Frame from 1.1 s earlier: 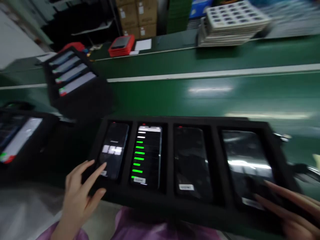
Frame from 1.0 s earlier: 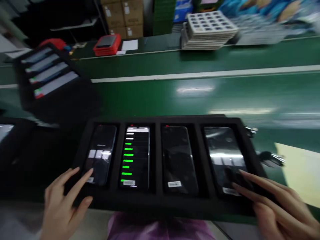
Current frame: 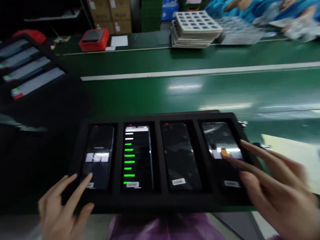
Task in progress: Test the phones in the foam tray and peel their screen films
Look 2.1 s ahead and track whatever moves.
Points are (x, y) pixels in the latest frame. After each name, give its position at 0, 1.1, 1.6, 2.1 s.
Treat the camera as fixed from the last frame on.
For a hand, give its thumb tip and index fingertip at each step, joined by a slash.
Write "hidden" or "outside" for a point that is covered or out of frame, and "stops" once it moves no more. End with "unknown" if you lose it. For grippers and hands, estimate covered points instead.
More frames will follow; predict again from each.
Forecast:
left hand: (90, 199)/(87, 178) (96, 184)/(85, 158) (60, 176)/(57, 158) (106, 134)/(118, 125)
right hand: (240, 173)/(225, 156) (139, 196)/(139, 177) unknown

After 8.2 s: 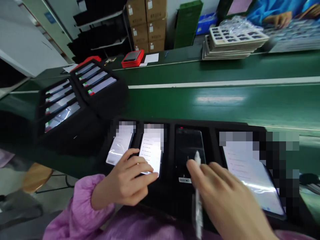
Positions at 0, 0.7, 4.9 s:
clear pen: (198, 193) (247, 174) (319, 143)
left hand: (142, 178)/(155, 178) (153, 184)/(164, 183) (138, 103)/(131, 100)
right hand: (203, 177)/(185, 178) (193, 160)/(212, 174) (279, 119)/(302, 125)

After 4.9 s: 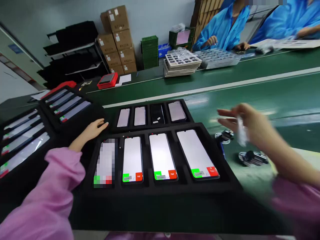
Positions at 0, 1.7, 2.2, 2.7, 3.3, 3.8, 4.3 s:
black foam tray of phones: (149, 159) (150, 170) stops
clear screen film with label: (196, 153) (206, 174) (202, 196) (207, 173) (196, 158) (203, 168) (203, 168)
clear screen film with label: (162, 157) (162, 157) (162, 157) (162, 157) (162, 157) (150, 195) (169, 177)
left hand: (113, 121)/(107, 119) (189, 144)/(188, 145) (186, 190)/(189, 202) (161, 149)/(161, 148) (159, 204)/(173, 210) (124, 172)/(134, 182) (128, 145)/(129, 143)
right hand: (216, 117)/(230, 119) (192, 143)/(191, 148) unknown

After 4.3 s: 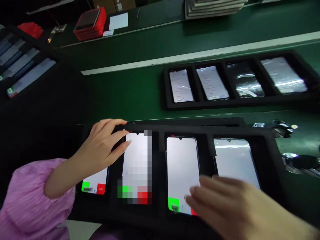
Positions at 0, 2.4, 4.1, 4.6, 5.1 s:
clear screen film with label: (182, 180) (186, 165) stops
clear screen film with label: (136, 167) (147, 131) (144, 164) stops
clear screen film with label: (96, 175) (96, 175) (64, 182) (69, 176) (96, 170)
left hand: (126, 139)/(127, 133) (88, 141)/(92, 136) (53, 164)/(55, 169) (61, 158)/(61, 161) (70, 146)/(71, 132)
right hand: (196, 195)/(190, 201) (147, 124)/(154, 125) unknown

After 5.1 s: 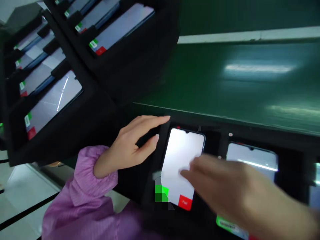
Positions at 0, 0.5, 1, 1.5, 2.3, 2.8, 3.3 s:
clear screen film with label: (178, 175) (198, 122) (186, 143) (176, 163) stops
left hand: (155, 136)/(171, 120) (148, 213)/(149, 186) outside/(174, 190) outside/(152, 208) (158, 219)/(162, 200) outside/(262, 237) (257, 224)/(240, 182)
right hand: (194, 173)/(190, 182) (211, 129)/(214, 128) (204, 144)/(205, 142) unknown

